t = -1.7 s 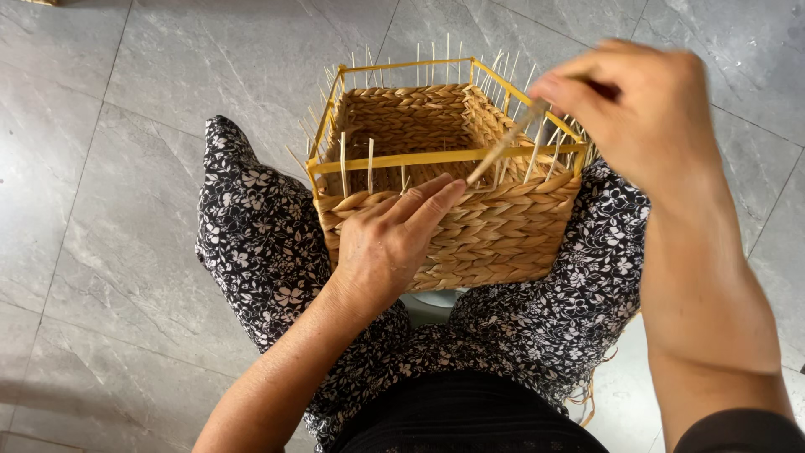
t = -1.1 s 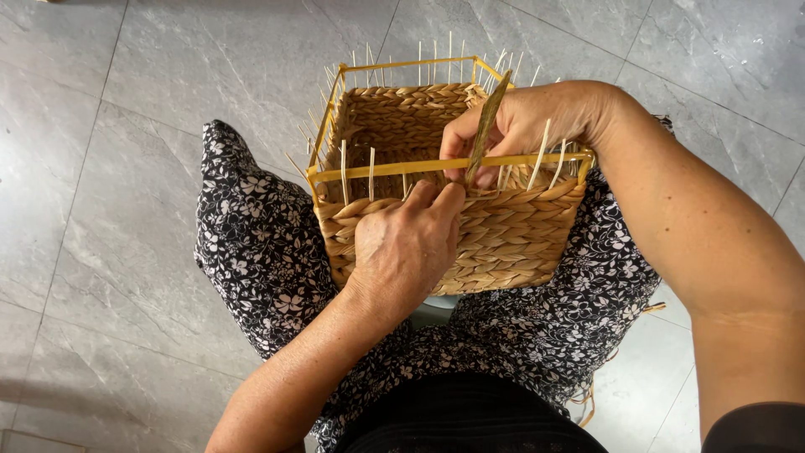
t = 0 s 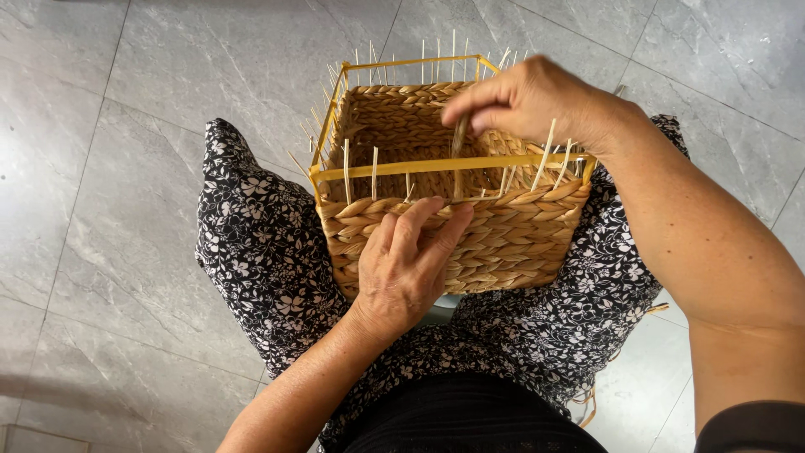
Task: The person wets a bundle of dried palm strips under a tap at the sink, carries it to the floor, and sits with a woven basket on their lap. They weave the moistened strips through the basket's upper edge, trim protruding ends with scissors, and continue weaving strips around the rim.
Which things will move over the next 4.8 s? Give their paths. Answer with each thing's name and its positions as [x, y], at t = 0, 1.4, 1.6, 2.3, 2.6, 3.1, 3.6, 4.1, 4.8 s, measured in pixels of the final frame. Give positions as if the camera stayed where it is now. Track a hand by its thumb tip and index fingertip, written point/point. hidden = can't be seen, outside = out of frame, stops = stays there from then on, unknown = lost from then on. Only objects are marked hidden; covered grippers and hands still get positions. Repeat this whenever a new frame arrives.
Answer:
short olive-tan palm strip: [458, 145] [469, 171] [472, 173] [466, 184] [478, 211] [490, 244] [482, 164] [448, 148] [474, 150]
left hand: [433, 237]/[464, 206] [451, 212]/[444, 193] [459, 206]/[453, 194] [451, 195]/[446, 197] [455, 195]/[444, 201] [436, 221]/[459, 194] [453, 210]/[466, 185] [458, 202]/[445, 199] [471, 192]/[471, 195]
right hand: [474, 138]/[456, 122] [471, 181]/[462, 179] [474, 194]/[467, 192] [517, 126]/[519, 115] [485, 250]/[486, 244] [534, 300]/[531, 291] [471, 127]/[446, 110] [458, 146]/[453, 151] [485, 152]/[459, 139]

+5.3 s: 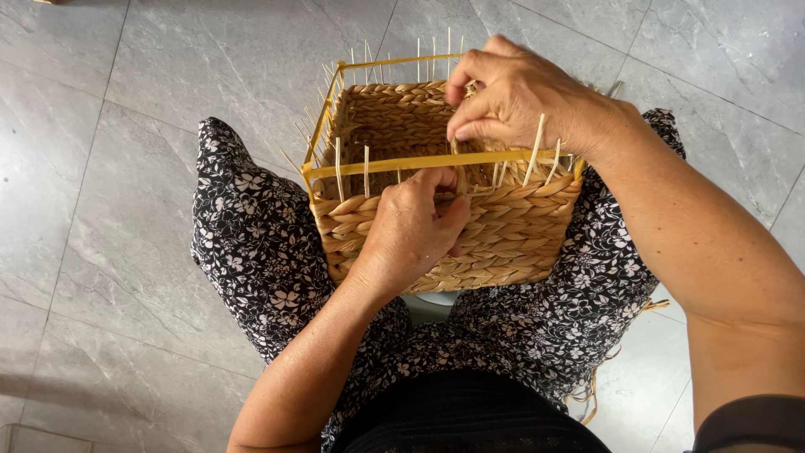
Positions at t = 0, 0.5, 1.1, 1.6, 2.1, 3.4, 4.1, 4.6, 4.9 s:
short olive-tan palm strip: [457, 154] [457, 160] [463, 176] [468, 202] [524, 215] [453, 140] [472, 169] stops
left hand: [464, 199]/[458, 199] [463, 203]/[445, 198] [461, 196]/[456, 180] [456, 184]/[461, 184] [458, 202]/[470, 191] [469, 183]/[460, 203] [482, 198]/[469, 200] [481, 201]/[458, 205] [481, 200]/[457, 191]
right hand: [458, 143]/[452, 133] [459, 145]/[445, 149] [462, 164]/[459, 167] [485, 228]/[478, 193] [588, 227]/[591, 218] [461, 159]/[477, 153] [476, 152]/[465, 150] [466, 158]/[458, 154] [467, 156]/[461, 152]

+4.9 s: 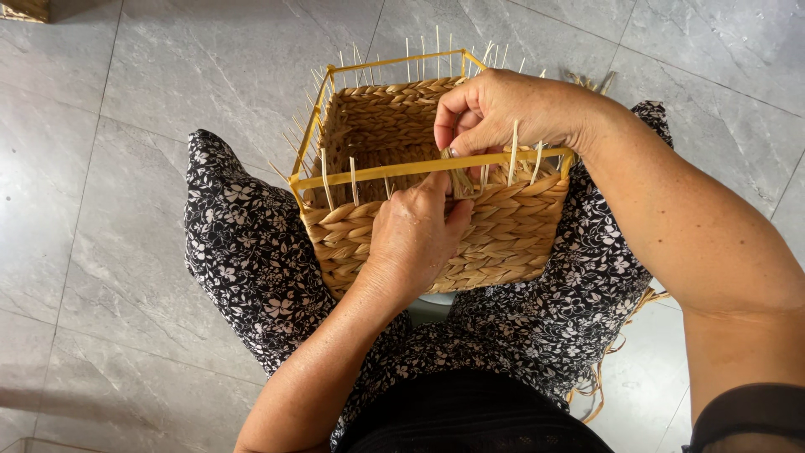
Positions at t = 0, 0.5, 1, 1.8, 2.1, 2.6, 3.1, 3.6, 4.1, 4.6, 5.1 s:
short olive-tan palm strip: [457, 174] [456, 167] [461, 183] [475, 193] [501, 222] [462, 170] [460, 165] [451, 140] [467, 169] [463, 177] [465, 184]
left hand: [469, 200]/[446, 192] [472, 198]/[455, 207] [468, 205]/[453, 198] [460, 183]/[458, 191] [454, 199]/[451, 190] [444, 207]/[453, 184] [463, 194]/[465, 180] [465, 192]/[457, 194] [471, 195]/[467, 190] [475, 201]/[454, 193] [474, 203]/[449, 193]
right hand: [453, 156]/[447, 153] [457, 148]/[450, 141] [458, 171]/[455, 164] [482, 230]/[483, 214] [530, 259]/[535, 252] [455, 140]/[464, 137] [475, 156]/[453, 154] [450, 143]/[438, 119] [473, 151]/[458, 146] [459, 159]/[448, 157] [460, 168]/[459, 169]

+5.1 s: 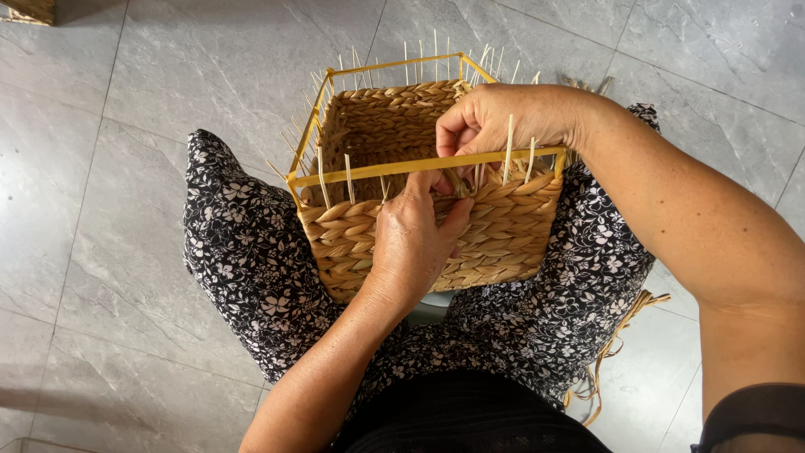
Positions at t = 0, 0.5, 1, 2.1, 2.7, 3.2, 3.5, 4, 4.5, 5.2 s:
short olive-tan palm strip: [460, 184] [462, 178] [477, 188] [463, 175] [482, 175] [479, 182] [477, 192] [489, 194] [499, 201] [499, 201]
left hand: [470, 202]/[445, 193] [460, 192]/[454, 187] [463, 183]/[464, 188] [440, 223]/[456, 185] [463, 186]/[479, 170] [464, 189]/[477, 176] [464, 194]/[479, 182] [441, 202]/[459, 171] [332, 261]/[344, 253] [497, 317]/[478, 342]
right hand: [456, 168]/[455, 169] [466, 173]/[464, 183] [496, 205]/[500, 183] [486, 164]/[485, 165] [495, 205]/[498, 189] [490, 182]/[495, 162] [486, 197]/[491, 180] [501, 198]/[507, 192] [544, 238]/[536, 237] outside

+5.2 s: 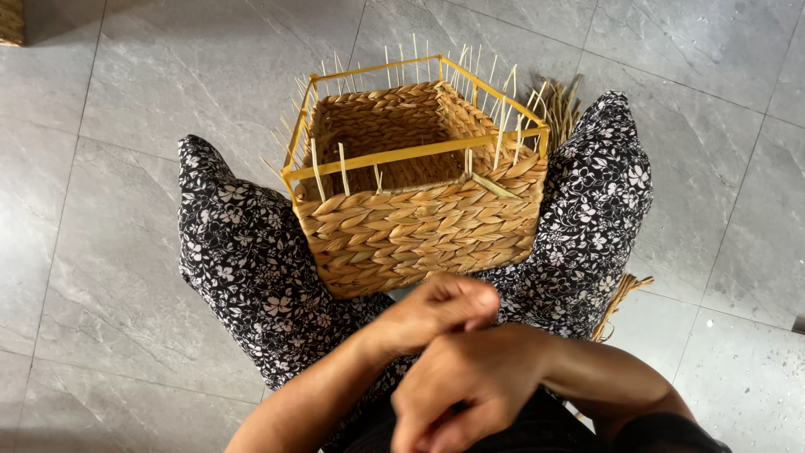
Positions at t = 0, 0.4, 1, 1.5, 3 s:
short olive-tan palm strip: [494, 186] [497, 190] [478, 201] [458, 191] hidden
left hand: [500, 299]/[482, 327] [439, 185]/[441, 160] [443, 207]/[436, 181] [442, 204]/[428, 177] [442, 128]/[443, 159]
right hand: [444, 451]/[426, 448] [525, 206]/[530, 189] [486, 199]/[473, 178] [471, 193]/[471, 181] [459, 195]/[471, 191]

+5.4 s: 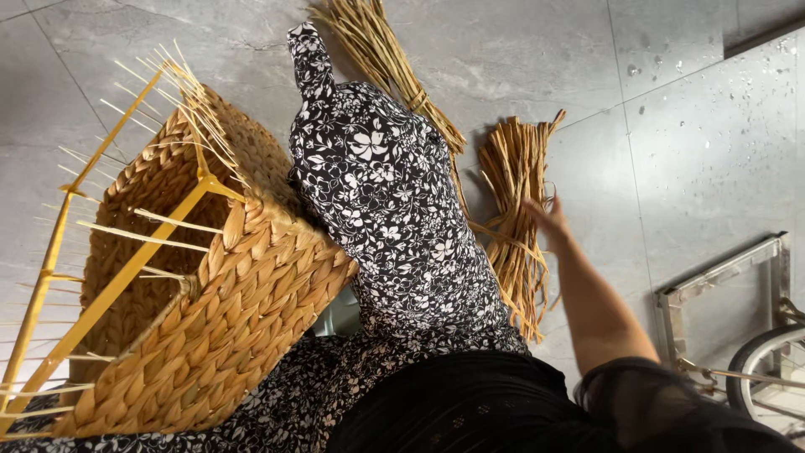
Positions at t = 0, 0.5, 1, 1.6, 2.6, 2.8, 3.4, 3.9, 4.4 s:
woven basket with yellow frame: [182, 271] [182, 271] [182, 271] [182, 271] [201, 265] [198, 269] [196, 271] [170, 294] [180, 284]
long golden palm strip: hidden hidden hidden [616, 158] [213, 265] [206, 272] [181, 287] [235, 375] outside
right hand: [518, 193]/[558, 186] [489, 168]/[514, 140] [479, 128]/[487, 129] [678, 60]/[659, 53] [213, 270]/[208, 255] [198, 273]/[209, 265] [162, 321]/[170, 297] [184, 363]/[197, 346] [160, 360]/[115, 357]

